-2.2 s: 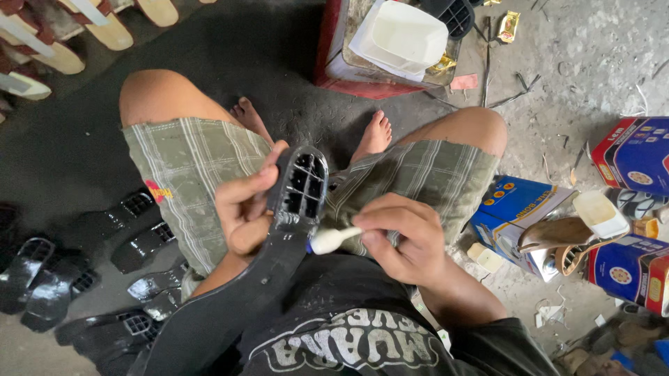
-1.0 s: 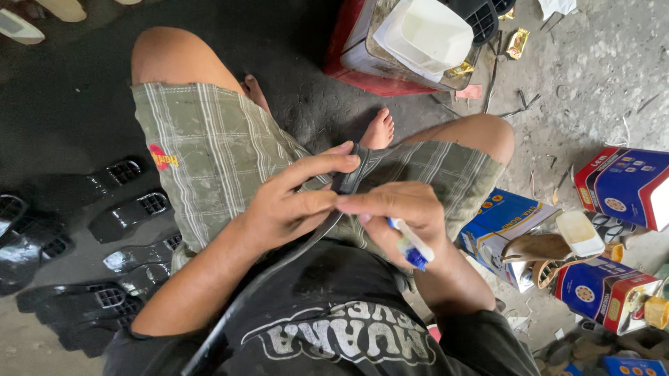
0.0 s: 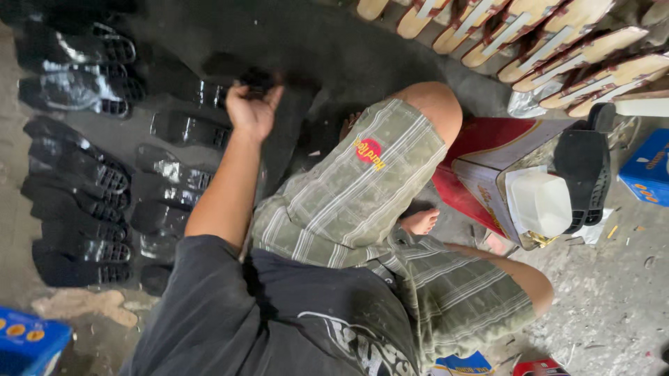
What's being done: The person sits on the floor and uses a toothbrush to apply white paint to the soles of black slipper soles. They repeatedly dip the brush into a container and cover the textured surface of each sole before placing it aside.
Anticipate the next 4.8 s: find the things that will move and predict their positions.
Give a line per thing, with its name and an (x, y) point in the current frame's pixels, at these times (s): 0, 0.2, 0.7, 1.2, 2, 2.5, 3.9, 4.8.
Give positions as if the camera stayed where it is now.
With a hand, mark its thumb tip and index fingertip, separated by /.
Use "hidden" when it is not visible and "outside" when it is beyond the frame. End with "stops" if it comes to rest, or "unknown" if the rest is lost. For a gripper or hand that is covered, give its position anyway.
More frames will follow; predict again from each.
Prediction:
white and blue toothbrush: hidden hidden (655, 238) (591, 173) (577, 278) (551, 259) (499, 269) (481, 282)
black rubber slipper sole: (580, 172) (580, 172) (580, 172) (559, 144) (516, 211) (404, 262) (429, 286) (393, 247)
left hand: (244, 83)/(256, 71) (256, 88)/(259, 84) (514, 93)/(538, 60) (543, 174)/(559, 153) (558, 227)/(565, 214) (434, 246)/(452, 251) (449, 221)/(474, 245) (364, 162)/(444, 180)
right hand: (503, 326)/(497, 308) (513, 336)/(507, 319) (639, 228)/(647, 227) (571, 191)/(574, 185) (539, 298)/(544, 281) (550, 272)/(558, 260) (495, 293)/(506, 285) (484, 305)/(494, 293)

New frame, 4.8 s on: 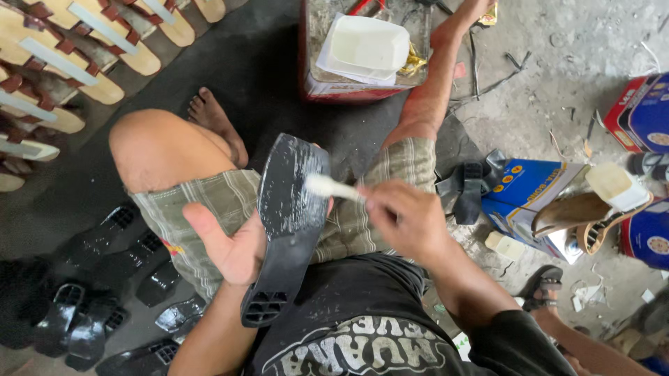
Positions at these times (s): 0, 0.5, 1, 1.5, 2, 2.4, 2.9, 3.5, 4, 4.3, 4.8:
white and blue toothbrush: (345, 191) (345, 201) (379, 49) (398, 108) (323, 238) (328, 200) (325, 238) (351, 161) (373, 216) (370, 154) (375, 38)
black rubber slipper sole: (286, 230) (282, 232) (318, 241) (277, 197) (293, 195) (296, 205) (284, 194) (291, 207) (262, 169) (279, 127) (292, 150)
left hand: (182, 216)/(227, 165) (177, 214)/(274, 170) (275, 212)/(324, 208) (190, 188)/(278, 152) (190, 206)/(292, 159) (195, 229)/(297, 166) (179, 230)/(280, 157) (174, 220)/(286, 164) (223, 204)/(267, 151) (303, 214)/(296, 157) (296, 217)/(306, 181)
right hand: (369, 201)/(361, 187) (372, 200)/(365, 194) (394, 56)/(393, 52) (411, 115)/(413, 107) (345, 229)/(340, 224) (355, 201)/(350, 195) (351, 234)/(339, 227) (371, 171)/(369, 163) (336, 248)/(335, 219) (359, 187)/(367, 164) (389, 41)/(391, 40)

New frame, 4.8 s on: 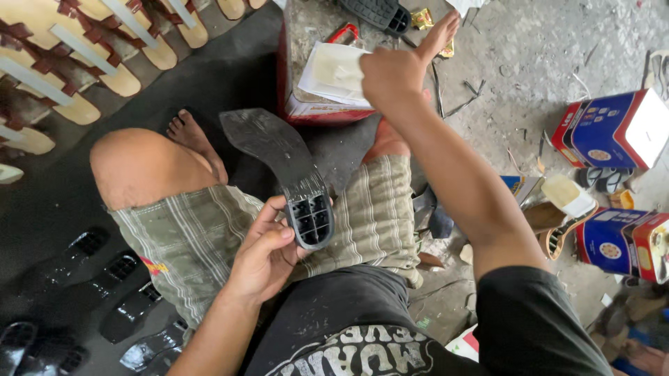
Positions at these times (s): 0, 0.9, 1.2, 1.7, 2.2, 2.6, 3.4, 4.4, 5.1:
white and blue toothbrush: (358, 73) (341, 228) (348, 208) (333, 228) (316, 211) (365, 153) (361, 148) hidden outside
black rubber slipper sole: (287, 167) (204, 181) (194, 246) (246, 298) (181, 305) outside (38, 248) stops
black rubber slipper sole: (374, 10) (374, 10) (374, 10) (374, 10) (374, 10) (374, 10) (374, 10) (351, 7) outside
left hand: (290, 231)/(299, 197) (269, 248)/(251, 194) (299, 263)/(279, 207) (267, 253)/(240, 225) (290, 251)/(245, 205) outside (59, 272)/(90, 257) (372, 162)/(370, 127) (360, 147)/(349, 106)
right hand: (370, 76)/(371, 75) (361, 221)/(356, 212) (359, 201)/(361, 192) (347, 228)/(348, 218) (330, 209)/(330, 199) (375, 170)/(374, 161) (376, 167)/(375, 159) (373, 40)/outside (401, 17)/outside

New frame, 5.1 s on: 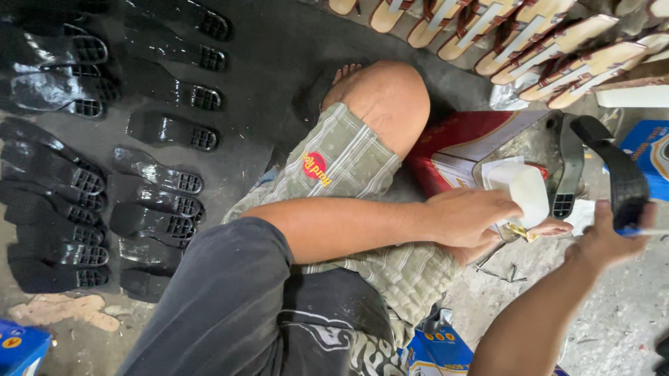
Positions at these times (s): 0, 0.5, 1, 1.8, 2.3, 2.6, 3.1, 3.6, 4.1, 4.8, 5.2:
white and blue toothbrush: (646, 232) (603, 316) (539, 199) (473, 239) (492, 231) (455, 247) (459, 253) (523, 246) (502, 249) (529, 234) (471, 242)
black rubber slipper sole: (617, 172) (502, 260) (417, 248) (427, 241) (421, 246) (425, 235) (412, 225) (409, 236) (396, 227) (422, 208) (450, 229)
left hand: (494, 240)/(526, 214) (480, 287)/(550, 246) (399, 223)/(429, 232) (404, 168)/(459, 215) (396, 172)/(451, 228) (402, 159)/(461, 224) (393, 150)/(467, 208) (396, 156)/(465, 219) (401, 169)/(414, 205) (388, 150)/(446, 192) (409, 161)/(466, 201)
right hand: (591, 202)/(655, 197) (528, 305)/(593, 278) (539, 218)/(539, 209) (478, 255)/(485, 247) (491, 255)/(501, 247) (466, 263)/(472, 258) (478, 265)/(483, 260) (519, 268)/(532, 262) (515, 267)/(519, 263) (538, 251)/(538, 248) (466, 263)/(474, 257)

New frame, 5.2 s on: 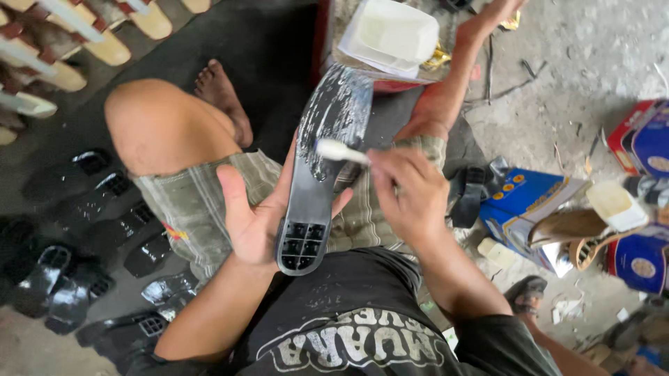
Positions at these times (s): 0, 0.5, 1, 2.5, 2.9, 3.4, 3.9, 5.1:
white and blue toothbrush: (355, 157) (342, 170) (338, 220) (421, 45) (422, 27) (380, 162) (369, 178) (378, 123)
black rubber slipper sole: (319, 172) (332, 173) (331, 159) (297, 135) (283, 122) (285, 104) (199, 142) (177, 244)
left hand: (210, 171)/(309, 132) (206, 197)/(309, 138) (191, 209)/(294, 129) (296, 183)/(307, 159) (283, 184)/(294, 151) (304, 201)/(308, 163) (306, 216)/(286, 153) (265, 207)/(223, 171)
right hand: (371, 177)/(368, 168) (367, 172)/(365, 166) (363, 209)/(358, 205) (423, 53)/(421, 43) (437, 35)/(439, 34) (392, 170)/(390, 159) (386, 178)/(390, 171) (390, 140)/(393, 130)

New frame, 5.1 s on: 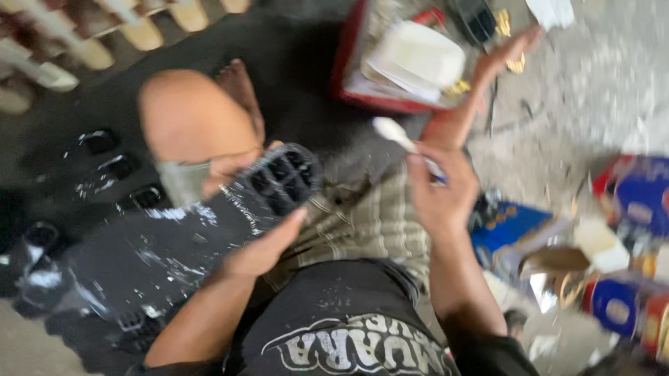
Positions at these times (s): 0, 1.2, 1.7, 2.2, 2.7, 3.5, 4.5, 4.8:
white and blue toothbrush: (408, 146) (425, 141) (420, 142) (510, 62) (515, 1) (479, 35) (433, 140) (431, 145)
black rubber slipper sole: (183, 238) (52, 167) (65, 116) stops
black rubber slipper sole: (473, 18) (473, 18) (473, 18) (473, 18) outside (376, 117) (386, 199) (379, 204)
left hand: (292, 212)/(258, 171) (29, 171)/(19, 152) (71, 146)/(73, 139) (149, 75)/(105, 24) (437, 107)/(438, 74) (394, 101)/(422, 69) (336, 153)/(395, 132) (330, 153)/(389, 154)
right hand: (417, 163)/(421, 154) (436, 158)/(438, 149) (432, 157)/(435, 149) (498, 56)/(509, 54) (498, 29)/outside (492, 42)/(482, 33) (441, 152)/(446, 143) (446, 158)/(447, 147)

